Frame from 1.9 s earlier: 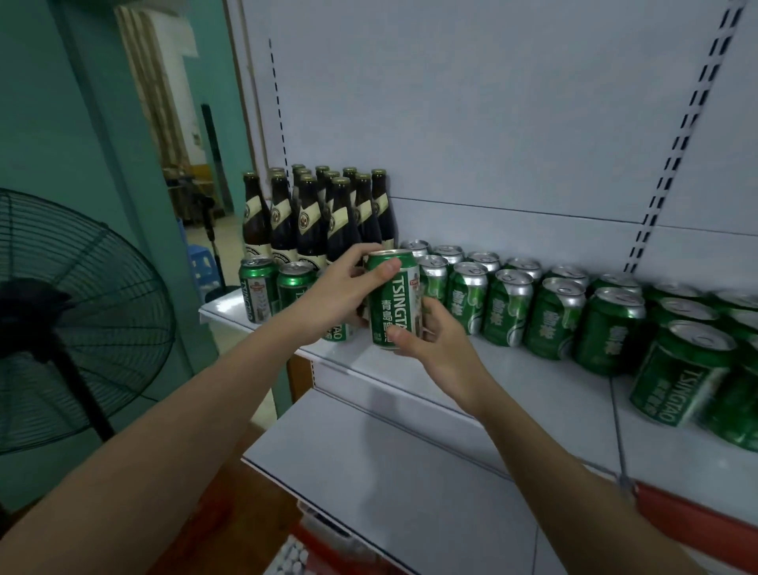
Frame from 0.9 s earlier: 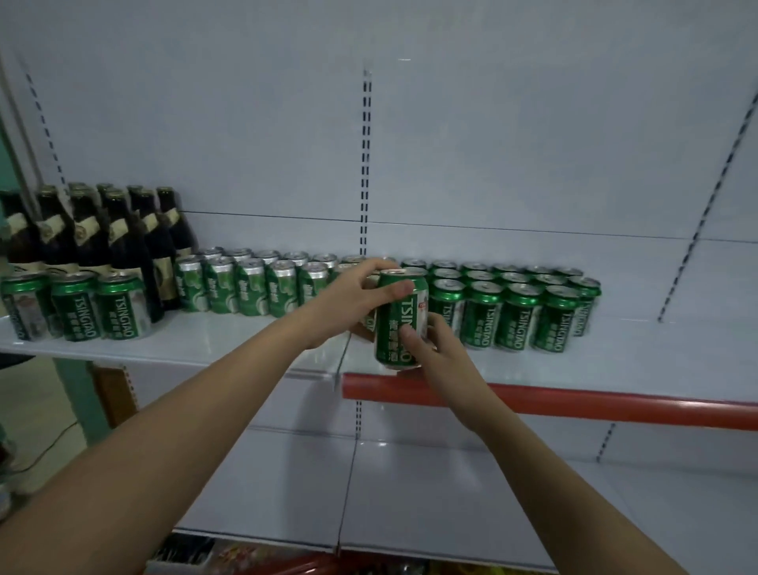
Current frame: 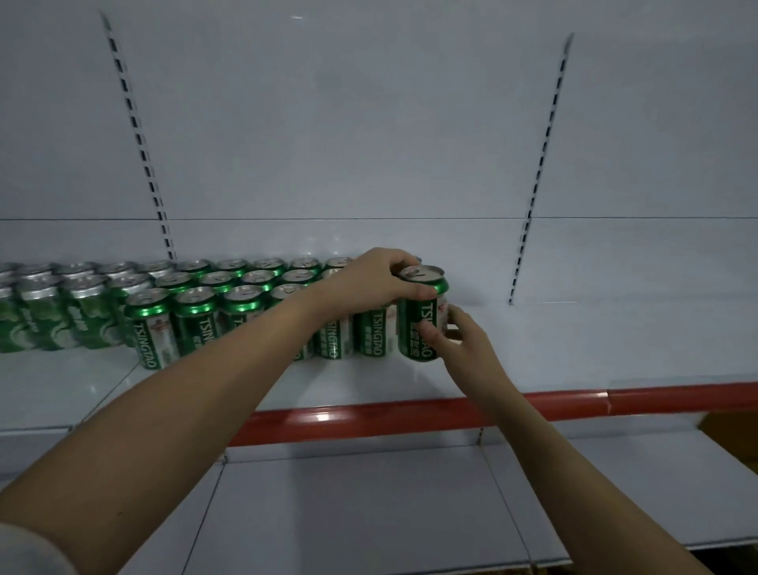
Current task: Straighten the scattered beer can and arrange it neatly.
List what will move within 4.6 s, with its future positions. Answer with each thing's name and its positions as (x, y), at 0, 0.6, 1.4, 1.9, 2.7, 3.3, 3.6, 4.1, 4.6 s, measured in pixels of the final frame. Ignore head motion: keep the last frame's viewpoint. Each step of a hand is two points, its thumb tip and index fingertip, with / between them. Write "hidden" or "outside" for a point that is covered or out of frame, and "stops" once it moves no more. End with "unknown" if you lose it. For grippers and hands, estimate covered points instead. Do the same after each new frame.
left hand: (437, 291)/(427, 276) (427, 302)/(418, 281) (426, 305)/(417, 269) (359, 341)/(343, 340) outside outside outside outside outside
right hand: (421, 319)/(424, 305) (412, 325)/(422, 309) (442, 305)/(444, 304) (390, 326)/(399, 350) outside outside outside outside outside

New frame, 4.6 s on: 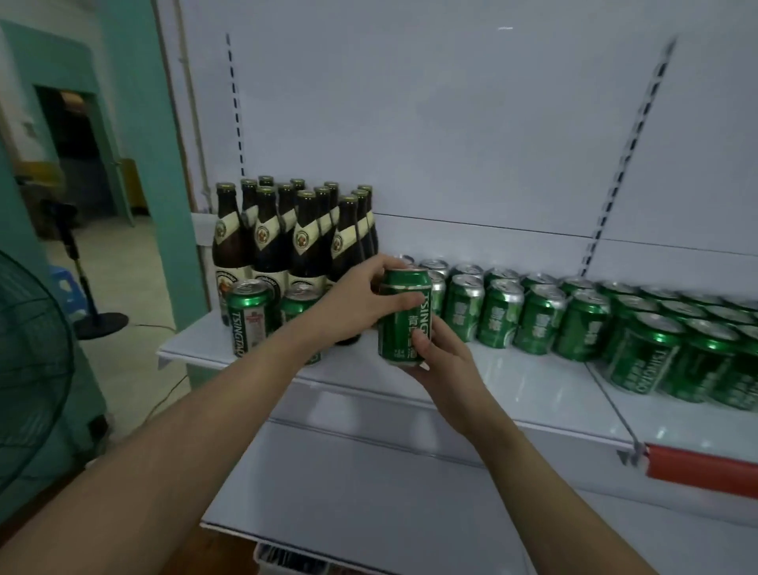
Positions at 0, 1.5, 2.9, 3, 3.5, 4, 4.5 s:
green Tsingtao beer can: (406, 317) outside outside outside outside stops
left hand: (421, 297)/(412, 270) outside outside outside outside outside (615, 403)/(597, 407)
right hand: (411, 335)/(403, 311) outside outside outside outside outside (638, 410)/(637, 421)

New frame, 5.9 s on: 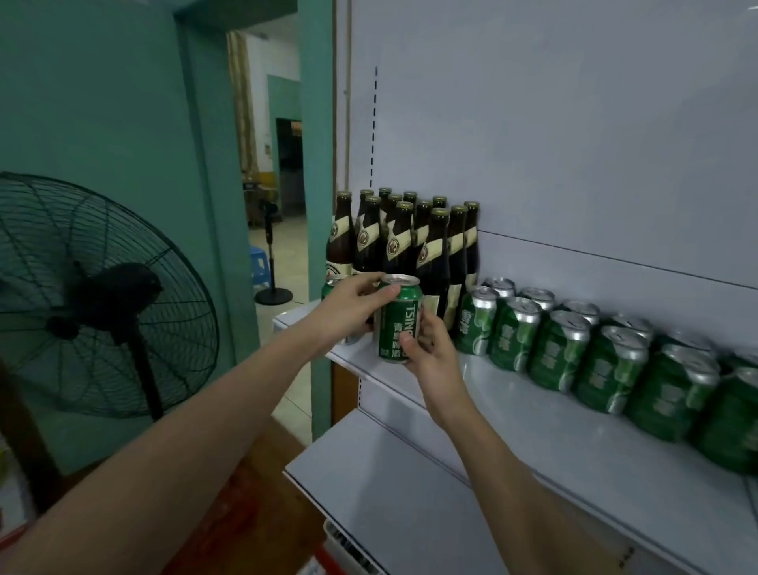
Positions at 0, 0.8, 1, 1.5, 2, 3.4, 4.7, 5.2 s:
green Tsingtao beer can: (399, 318) (709, 482) outside hidden hidden hidden hidden hidden
green Tsingtao beer can: (334, 292) (334, 292) (334, 292) (334, 292) (334, 292) (334, 292) (334, 292) (346, 306)
left hand: (397, 286)/(390, 271) outside/(718, 392) outside unknown
right hand: (399, 336)/(409, 307) (715, 526)/(720, 459) outside unknown

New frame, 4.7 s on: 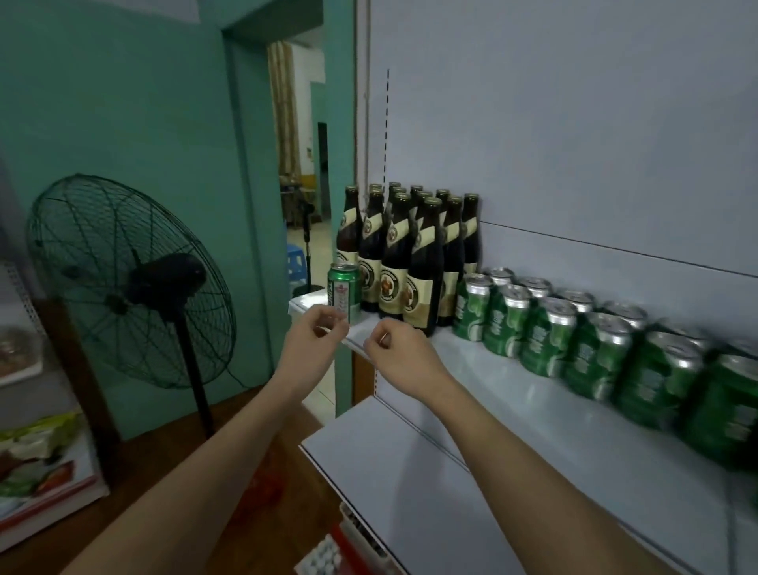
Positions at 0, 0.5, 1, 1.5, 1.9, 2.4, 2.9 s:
green Tsingtao beer can: (343, 293) (350, 288) (355, 281) (468, 343) outside hidden hidden
left hand: (345, 320)/(347, 316) (354, 284)/(348, 263) (355, 261)/(360, 255) (492, 322)/(489, 300) outside unknown
right hand: (365, 339)/(369, 347) (342, 302)/(363, 281) (341, 304)/(363, 265) (452, 357)/(496, 317) outside unknown

